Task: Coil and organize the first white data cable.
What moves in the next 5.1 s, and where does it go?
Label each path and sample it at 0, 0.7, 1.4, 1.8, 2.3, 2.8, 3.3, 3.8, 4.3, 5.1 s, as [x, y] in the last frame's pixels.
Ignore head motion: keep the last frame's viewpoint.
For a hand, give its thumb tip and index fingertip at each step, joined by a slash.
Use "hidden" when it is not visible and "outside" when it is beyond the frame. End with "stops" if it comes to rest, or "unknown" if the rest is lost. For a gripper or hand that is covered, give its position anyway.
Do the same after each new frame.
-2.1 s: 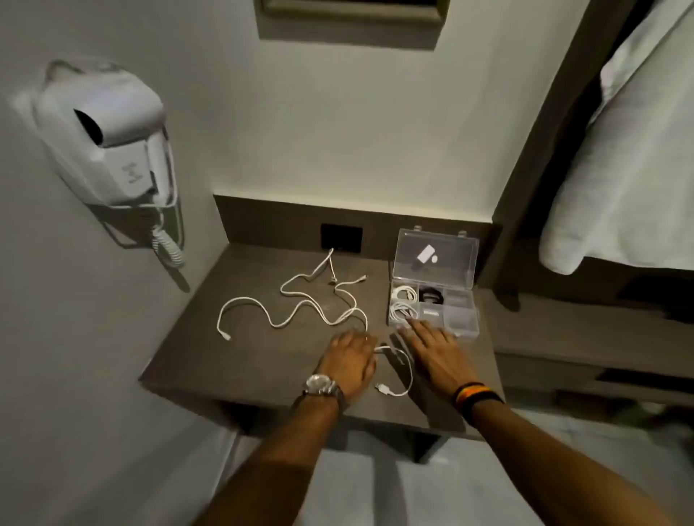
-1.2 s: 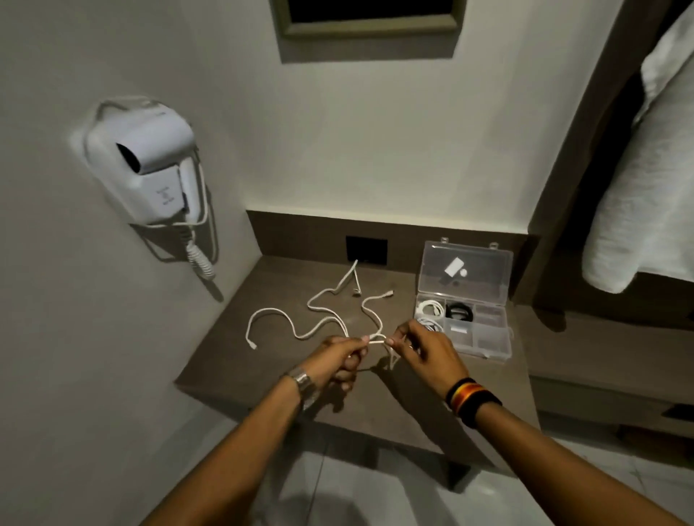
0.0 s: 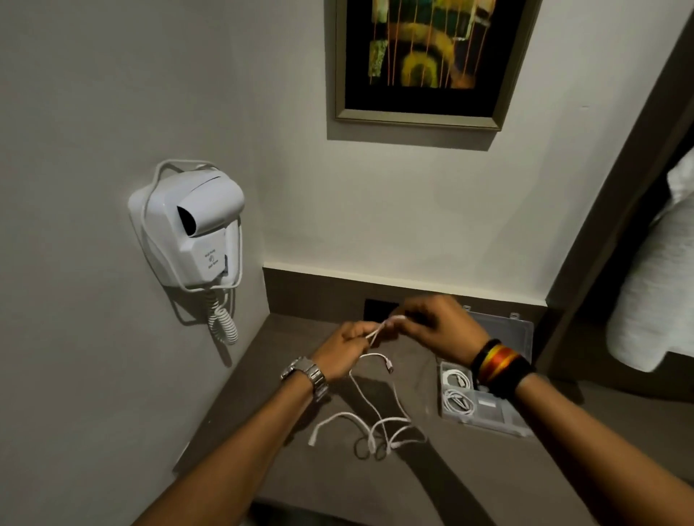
white data cable: [375, 342] [344, 333] [317, 301] [289, 313] [335, 333] [316, 310] [335, 292] [337, 296] [351, 307] [345, 310]
left hand: [377, 337]/[400, 333] [334, 324]/[350, 304] [293, 312]/[312, 283] [268, 294]/[275, 279] [325, 344]/[348, 349] [315, 303]/[325, 297] [327, 302]/[350, 283] [331, 299]/[348, 293] [351, 296]/[364, 309] [338, 299]/[341, 312]
right hand: [389, 321]/[390, 325] [350, 343]/[352, 350] [350, 331]/[363, 345] [336, 341]/[350, 355] [361, 286]/[363, 291] [338, 332]/[341, 342] [362, 296]/[358, 301] [347, 316]/[348, 315] [366, 282]/[359, 281] [353, 312]/[349, 299]

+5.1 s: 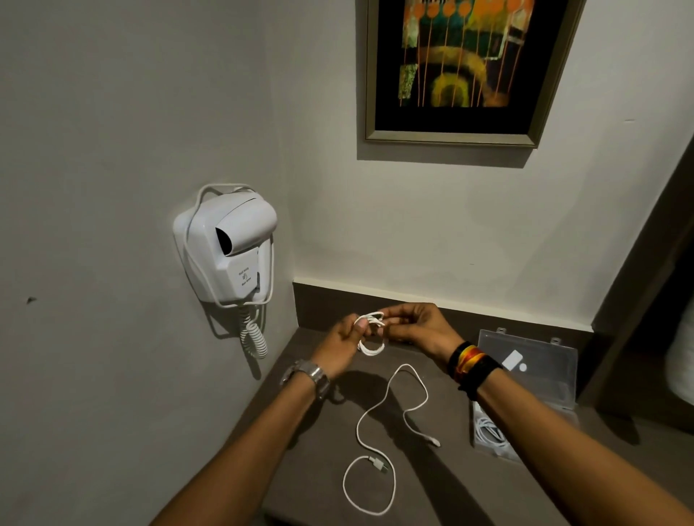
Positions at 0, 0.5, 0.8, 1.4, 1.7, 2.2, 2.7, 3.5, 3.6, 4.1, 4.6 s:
white data cable: [371, 332] [373, 336] [368, 336] [372, 345] [376, 347] [368, 362] [375, 362] [373, 359] [371, 357] [372, 362] [366, 366]
left hand: [365, 319]/[368, 333] [369, 322]/[364, 332] [365, 326]/[359, 330] [372, 335]/[357, 345] [351, 333]/[359, 341] [344, 351]/[344, 359] [367, 349]/[358, 363] [375, 360]/[366, 354] [377, 361]/[361, 349] [385, 364]/[376, 360] [368, 372]/[370, 375]
right hand: [380, 333]/[375, 319] [379, 333]/[379, 326] [373, 344]/[375, 317] [386, 334]/[390, 335] [391, 343]/[393, 340] [383, 352]/[385, 350] [385, 356]/[390, 354] [384, 354]/[392, 352] [385, 354]/[391, 352] [385, 360]/[392, 359] [379, 365]/[385, 364]

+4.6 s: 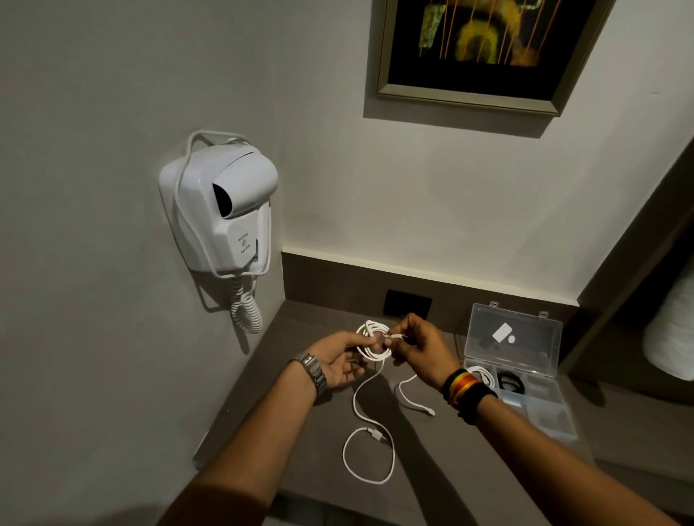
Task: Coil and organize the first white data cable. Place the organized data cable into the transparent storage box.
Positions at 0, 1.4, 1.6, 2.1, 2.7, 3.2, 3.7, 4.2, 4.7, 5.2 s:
white data cable: [374, 341] [510, 385] [519, 396] [521, 407] [520, 413] [515, 420] [516, 426] [514, 420] stops
left hand: [377, 347]/[378, 350] [498, 386]/[503, 381] [501, 393]/[511, 397] [513, 409]/[512, 405] [511, 409]/[515, 399] [511, 416]/[498, 408] [512, 407]/[507, 402] [511, 417]/[500, 407] [487, 393]/[485, 388] [372, 410]/[377, 406]
right hand: [388, 340]/[395, 339] [521, 385]/[531, 382] [528, 393]/[538, 391] [525, 402]/[539, 402] [525, 409]/[534, 408] [523, 413]/[528, 414] [528, 421]/[521, 406] [528, 414]/[530, 411] [532, 406]/[533, 407] [434, 423]/[435, 405]

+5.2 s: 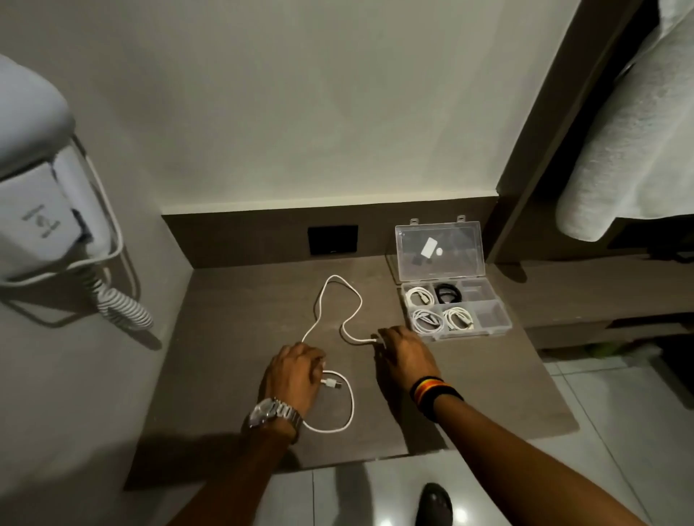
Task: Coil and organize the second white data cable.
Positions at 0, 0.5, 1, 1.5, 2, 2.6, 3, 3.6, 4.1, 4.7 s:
white data cable: [327, 342] [321, 355] [355, 327] [360, 273] [377, 252] [326, 225] [364, 243] [340, 225] [314, 214] [351, 234]
left hand: [317, 363]/[322, 356] [313, 385]/[309, 387] [343, 321]/[346, 326] [345, 220]/[356, 202] [375, 255]/[393, 263] [331, 191]/[346, 185] [372, 215]/[403, 236] [340, 200]/[356, 209] [297, 166]/[324, 167] [356, 206]/[370, 239]
right hand: [383, 352]/[381, 333] [334, 415]/[330, 404] [371, 294]/[371, 301] [375, 285]/[370, 292] [401, 222]/[407, 220] [358, 271]/[352, 288] [395, 202]/[403, 202] [379, 233]/[373, 233] [359, 265]/[357, 282] [372, 198]/[373, 200]

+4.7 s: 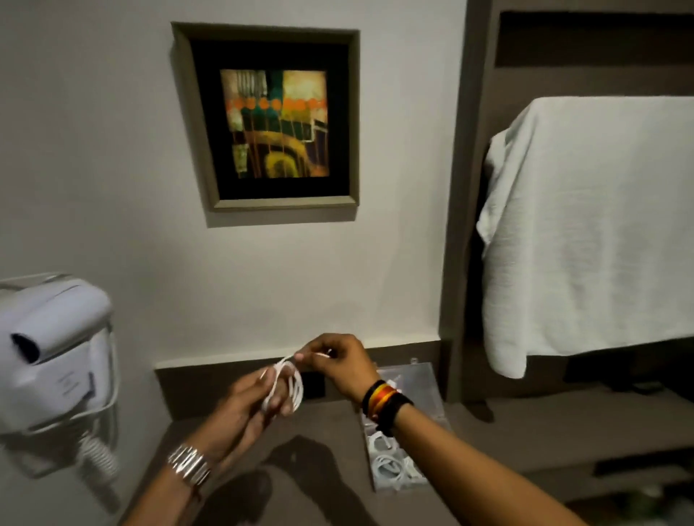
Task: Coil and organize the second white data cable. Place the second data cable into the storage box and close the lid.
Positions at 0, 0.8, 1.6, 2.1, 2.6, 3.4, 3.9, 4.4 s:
white data cable: [285, 384] [285, 383] [309, 408] [297, 406] [286, 412] [275, 425] [359, 440] [440, 442]
left hand: [278, 366]/[288, 389] [286, 358]/[304, 371] [301, 392]/[306, 392] [291, 391]/[290, 392] [279, 395]/[280, 400] [268, 407]/[269, 409] [352, 429]/[349, 430] [438, 435]/[433, 435]
right hand: [297, 357]/[300, 358] [289, 382]/[291, 368] [311, 379]/[311, 378] [302, 386]/[296, 405] [300, 394]/[288, 394] [281, 432]/[286, 404] [364, 429]/[369, 430] [448, 433]/[454, 435]

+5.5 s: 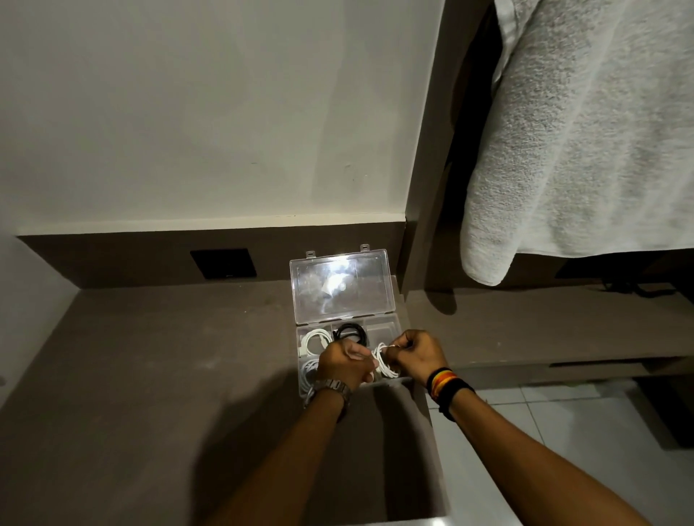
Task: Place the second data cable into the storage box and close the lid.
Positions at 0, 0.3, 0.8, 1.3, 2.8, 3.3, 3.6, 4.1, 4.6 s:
transparent storage box with hinged lid: [346, 320] [346, 320] [346, 320] [346, 320] [342, 318] [343, 350] [343, 350] [344, 346] [345, 299]
left hand: [377, 366]/[369, 359] [376, 364]/[380, 364] [380, 367]/[378, 362] [384, 386]/[373, 374] [305, 291]/[283, 278] [302, 390]/[316, 364] [302, 385]/[319, 356] [299, 398]/[309, 369] [327, 350]/[323, 311]
right hand: [386, 355]/[393, 355] [391, 356]/[396, 352] [402, 360]/[407, 356] [407, 367]/[403, 352] [376, 292]/[391, 273] [384, 390]/[375, 369] [378, 388]/[376, 367] [376, 395]/[378, 377] [378, 347]/[378, 307]

